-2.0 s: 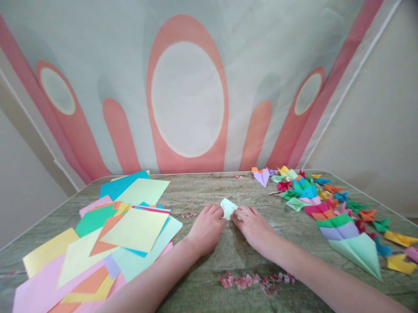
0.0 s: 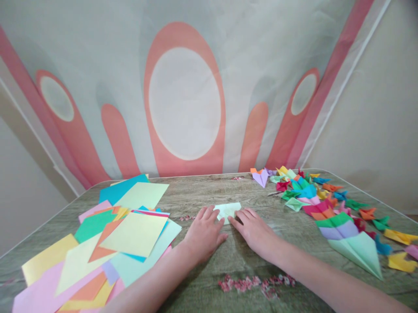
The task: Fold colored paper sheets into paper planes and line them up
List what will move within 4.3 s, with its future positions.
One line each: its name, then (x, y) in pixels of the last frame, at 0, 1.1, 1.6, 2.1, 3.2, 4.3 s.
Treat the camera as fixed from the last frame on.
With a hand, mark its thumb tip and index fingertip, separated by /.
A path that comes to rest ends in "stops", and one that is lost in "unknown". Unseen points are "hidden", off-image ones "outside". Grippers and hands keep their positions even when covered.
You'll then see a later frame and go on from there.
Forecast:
left hand: (228, 236)/(226, 221) (225, 231)/(226, 230) (228, 230)/(228, 231) (228, 230)/(230, 234) (227, 220)/(228, 223) (231, 241)/(227, 224)
right hand: (237, 226)/(229, 218) (237, 224)/(230, 219) (234, 223)/(232, 226) (233, 223)/(232, 225) (253, 225)/(230, 221) (249, 232)/(230, 229)

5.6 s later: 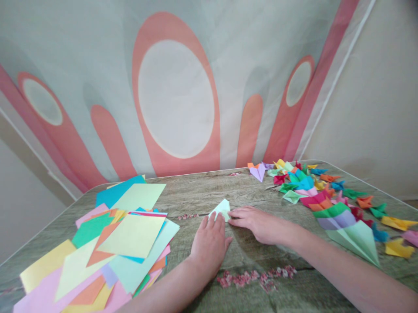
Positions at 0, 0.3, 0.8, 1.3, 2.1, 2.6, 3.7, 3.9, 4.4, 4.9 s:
left hand: (230, 237)/(226, 220) (231, 238)/(226, 220) (232, 239)/(225, 220) (233, 241)/(226, 220) (228, 238)/(226, 222) (219, 234)/(216, 223) (225, 234)/(225, 220) (220, 232)/(216, 219) (214, 219)/(219, 214) (219, 217)/(223, 218)
right hand: (247, 229)/(227, 225) (245, 228)/(227, 224) (238, 226)/(227, 225) (235, 226)/(226, 224) (235, 227)/(225, 224) (235, 226)/(226, 225) (237, 228)/(225, 224) (240, 229)/(226, 225) (239, 227)/(225, 223) (232, 217)/(224, 211)

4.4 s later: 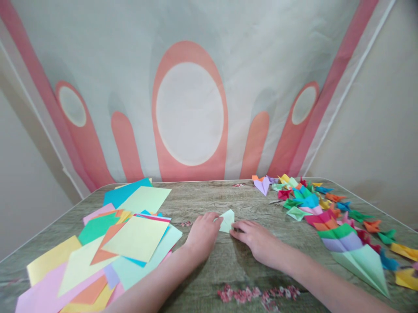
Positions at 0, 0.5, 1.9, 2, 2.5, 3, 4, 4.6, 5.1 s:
left hand: (218, 228)/(223, 224) (224, 227)/(227, 228) (224, 226)/(223, 227) (225, 224)/(223, 227) (225, 224)/(224, 224) (223, 223)/(224, 225) (223, 228)/(223, 226) (217, 223)/(221, 224) (212, 229)/(215, 232)
right hand: (242, 239)/(228, 234) (236, 228)/(228, 222) (235, 228)/(229, 226) (236, 227)/(229, 226) (237, 231)/(230, 231) (227, 234)/(227, 234) (230, 236)/(223, 234) (231, 238)/(225, 234) (230, 239)/(224, 228)

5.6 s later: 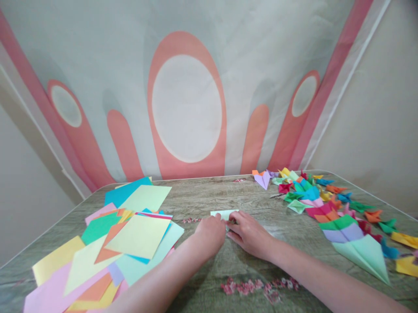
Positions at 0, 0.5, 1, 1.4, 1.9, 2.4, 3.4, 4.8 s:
light green folded paper: (225, 216) (230, 214) stops
left hand: (219, 232)/(224, 225) (222, 226)/(231, 217) (227, 231)/(233, 227) (227, 227)/(226, 231) (229, 227)/(228, 229) (230, 226)/(230, 229) (226, 226)/(229, 223) (228, 221)/(226, 222)
right hand: (229, 234)/(225, 227) (239, 223)/(233, 222) (238, 223)/(236, 224) (238, 226)/(240, 230) (238, 226)/(237, 226) (240, 227)/(237, 229) (240, 218)/(239, 223) (236, 218)/(239, 221)

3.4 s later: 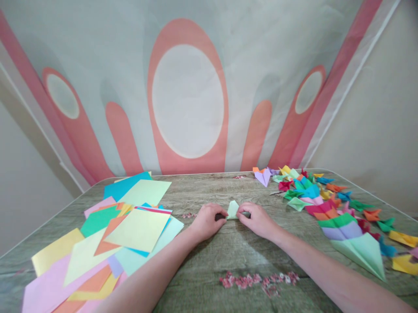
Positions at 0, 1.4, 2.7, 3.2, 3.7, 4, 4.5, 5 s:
left hand: (225, 221)/(228, 219) (227, 217)/(225, 218) (232, 220)/(233, 217) (234, 224)/(235, 222) (233, 227)/(236, 222) stops
right hand: (239, 214)/(238, 219) (236, 214)/(239, 217) (238, 215)/(238, 216) (239, 214)/(239, 214) (244, 213)/(242, 209) (244, 216)/(236, 212) (243, 227)/(233, 222) (255, 228)/(251, 231)

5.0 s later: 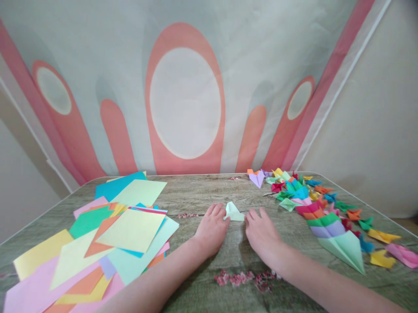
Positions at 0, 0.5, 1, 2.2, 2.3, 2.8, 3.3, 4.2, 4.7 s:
left hand: (227, 227)/(230, 221) (228, 226)/(230, 220) (227, 226)/(229, 221) (220, 229)/(224, 226) (221, 230)/(224, 225) (216, 227)/(224, 228) (213, 221)/(228, 217) (222, 224)/(230, 219) (223, 224)/(225, 223)
right hand: (249, 228)/(245, 230) (244, 219)/(234, 213) (247, 218)/(241, 215) (236, 221)/(229, 218) (234, 221)/(229, 218) (238, 225)/(236, 225) (238, 225)/(235, 225) (234, 218)/(230, 214) (228, 224)/(229, 221)

